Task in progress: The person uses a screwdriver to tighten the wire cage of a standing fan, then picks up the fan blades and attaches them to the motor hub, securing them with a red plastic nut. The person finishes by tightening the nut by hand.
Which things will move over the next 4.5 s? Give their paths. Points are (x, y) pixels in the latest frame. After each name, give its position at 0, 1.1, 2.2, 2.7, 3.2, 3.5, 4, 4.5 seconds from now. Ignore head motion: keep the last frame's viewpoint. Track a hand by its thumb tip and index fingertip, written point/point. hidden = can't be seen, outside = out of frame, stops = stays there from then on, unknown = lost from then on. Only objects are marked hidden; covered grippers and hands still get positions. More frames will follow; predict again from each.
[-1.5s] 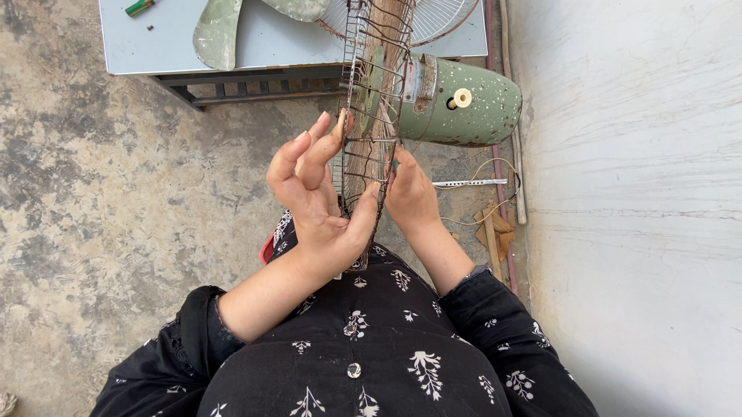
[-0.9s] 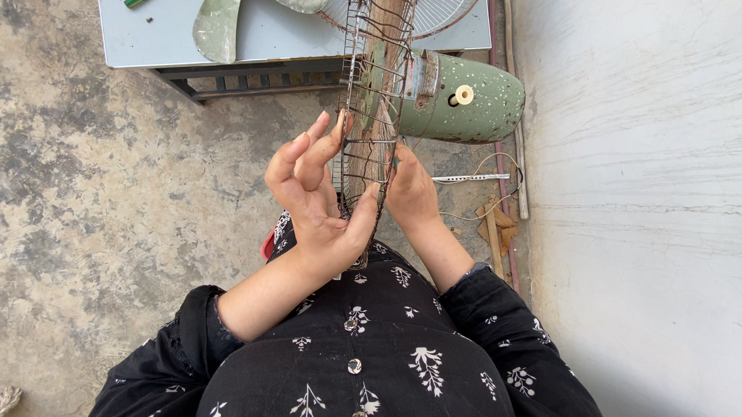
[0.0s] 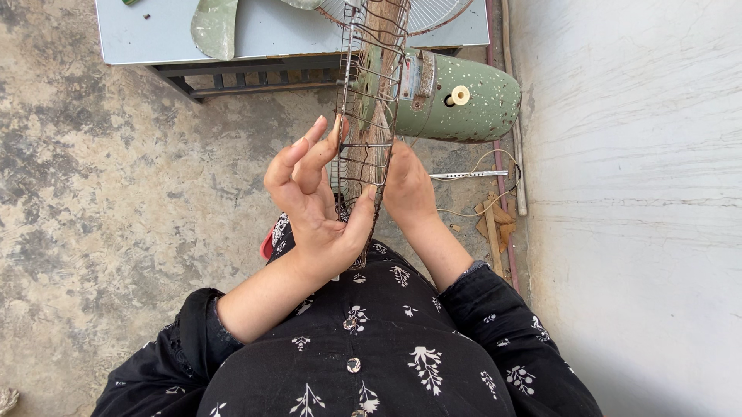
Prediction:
teal-handled screwdriver: hidden (397, 167) (396, 268) hidden outside outside outside outside
left hand: (368, 188)/(302, 145) (354, 197)/(286, 157) (325, 218)/(248, 145) (4, 180)/outside outside outside outside outside
right hand: (384, 167)/(393, 146) (390, 150)/(415, 149) (463, 192)/(517, 218) (22, 207)/(20, 247) outside/(27, 84) (13, 4)/outside outside outside

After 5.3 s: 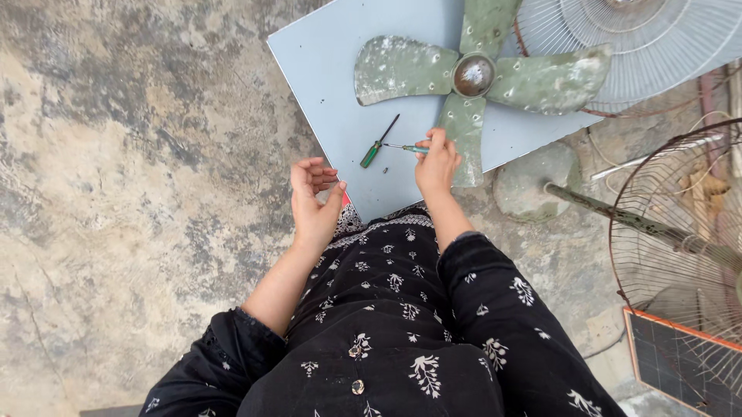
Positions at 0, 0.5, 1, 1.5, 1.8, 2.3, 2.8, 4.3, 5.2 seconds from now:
teal-handled screwdriver: (409, 148) (374, 131) (371, 128) (377, 120) stops
green four-blade fan propeller: (473, 75) (473, 75) (473, 75) (473, 75) (473, 75) (478, 74) (476, 78) (476, 111) (641, 251)
left hand: (341, 183)/(318, 161) (339, 165)/(315, 149) (337, 164)/(315, 150) (388, 115)/(371, 92) (450, 57)/(439, 25) (507, 23)/outside (511, 39)/outside (506, 52)/(539, 39) (672, 222)/(701, 261)
right hand: (422, 156)/(429, 135) (389, 126)/(381, 111) (383, 117)/(373, 108) (474, 97)/(492, 79) (545, 104)/(585, 105) (582, 73)/(643, 54) (597, 62)/(639, 50) (621, 187)/(683, 174) outside

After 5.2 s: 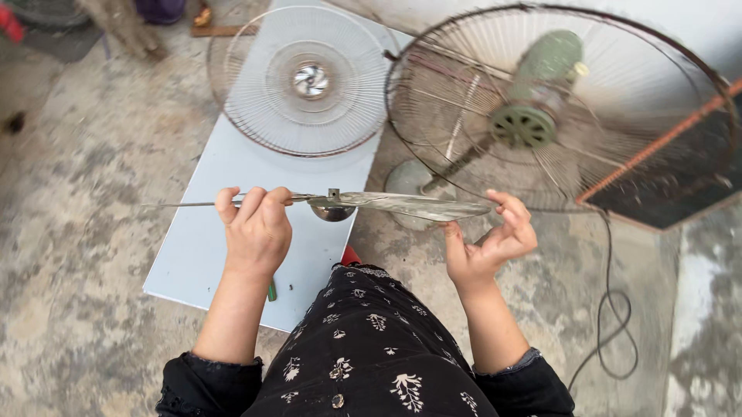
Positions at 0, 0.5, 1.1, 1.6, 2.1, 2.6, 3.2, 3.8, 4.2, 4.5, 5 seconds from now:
green four-blade fan propeller: (333, 204) (414, 249) (502, 200) (535, 178) (529, 157) (525, 147) (526, 146) (515, 151) (505, 163) (497, 180) (481, 177)
left hand: (272, 194)/(282, 199) (361, 223)/(375, 234) (468, 174)/(489, 175) (509, 147)/(535, 149) (507, 121)/(529, 121) (504, 108)/(526, 106) (495, 104)/(515, 102) (492, 112)/(509, 111) (490, 128)/(505, 128) (499, 159)/(509, 151) (483, 162)/(491, 156)
right hand: (445, 216)/(507, 215) (530, 281)/(592, 292) (612, 231)/(674, 233) (643, 221)/(692, 225) (636, 204)/(677, 208) (627, 194)/(665, 197) (624, 187)/(668, 186) (612, 193)/(645, 192) (631, 197)/(606, 184) (534, 165)/(543, 163) (509, 148)/(531, 153)

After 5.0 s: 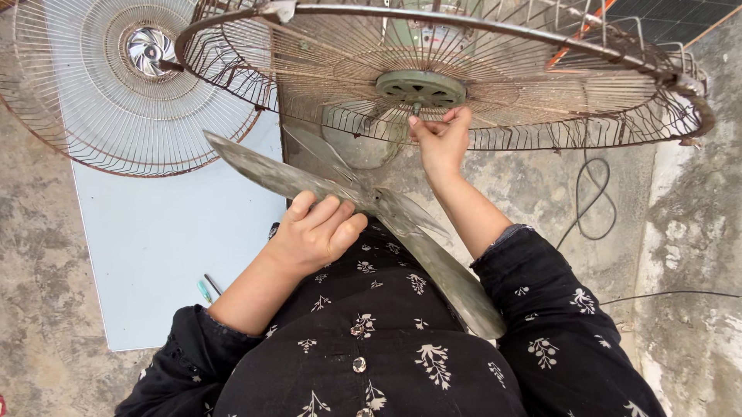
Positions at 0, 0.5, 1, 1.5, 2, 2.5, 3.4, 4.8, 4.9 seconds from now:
green four-blade fan propeller: (373, 200) (363, 201) (363, 197) (361, 195) (360, 194) (360, 193) (360, 188) (381, 178) (383, 173)
left hand: (353, 218)/(356, 218) (344, 215)/(347, 217) (345, 208)/(347, 211) (347, 204)/(347, 210) (347, 202)/(346, 208) (347, 201)/(349, 205) (345, 199)/(346, 203) (356, 180)/(358, 182) (354, 177)/(361, 178)
right hand: (414, 117)/(444, 117) (425, 124)/(440, 120) (421, 121)/(444, 115) (417, 124)/(440, 117) (418, 126)/(438, 117) (418, 127)/(435, 121) (420, 126)/(434, 118) (454, 174)/(459, 160) (478, 198)/(480, 175)

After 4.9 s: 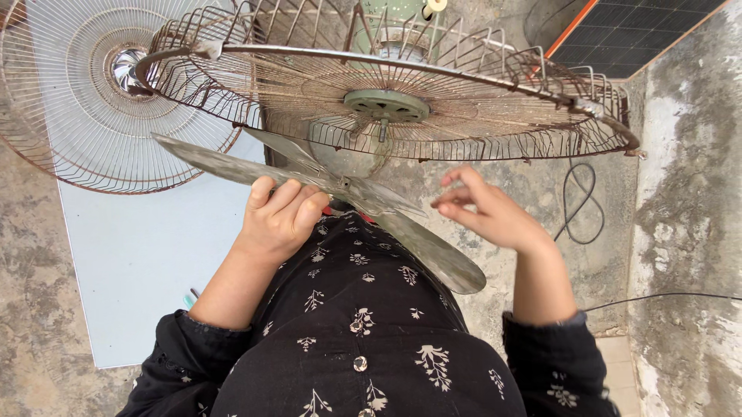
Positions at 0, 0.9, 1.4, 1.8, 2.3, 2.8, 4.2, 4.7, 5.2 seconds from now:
green four-blade fan propeller: (343, 189) (361, 165) (359, 166) (363, 165) (400, 162) (403, 153) (396, 148) (385, 151) (380, 156)
left hand: (315, 193)/(320, 194) (303, 155)/(320, 158) (290, 152)/(306, 159) (290, 143)/(306, 151) (322, 158)/(338, 164) (324, 151)/(341, 154) (322, 132)/(338, 136) (339, 136)/(350, 145) (355, 143)/(359, 145)
right hand: (441, 210)/(444, 187) (496, 215)/(530, 215) (487, 218)/(519, 224) (506, 221)/(545, 226) (551, 215)/(592, 227) (549, 190)/(588, 202) (540, 163)/(589, 178) (548, 173)/(612, 180) (388, 177)/(384, 182)

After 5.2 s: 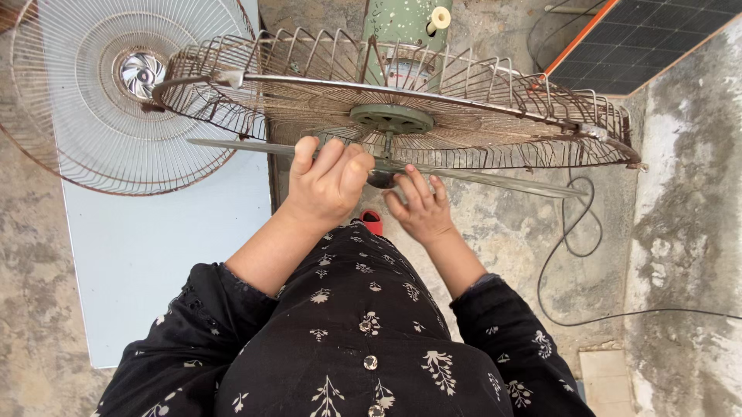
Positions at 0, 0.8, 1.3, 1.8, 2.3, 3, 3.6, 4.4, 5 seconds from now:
green four-blade fan propeller: (384, 169) (383, 163) (388, 154) (379, 153) (374, 145) (386, 146) (383, 144) (383, 136) (389, 132)
left hand: (360, 157)/(364, 160) (365, 155)/(366, 151) (393, 156)/(395, 150) (354, 142)/(355, 140) (320, 119)/(328, 120) (370, 131)/(369, 123) (360, 134)/(358, 122) (341, 121)/(340, 112) (364, 123)/(365, 119)
right hand: (390, 189)/(386, 193) (396, 182)/(394, 185) (393, 180)/(399, 180) (390, 175)/(393, 177) (391, 173)/(387, 172) (396, 168)/(399, 168) (398, 176)/(399, 177) (424, 153)/(418, 155) (429, 155)/(431, 157)

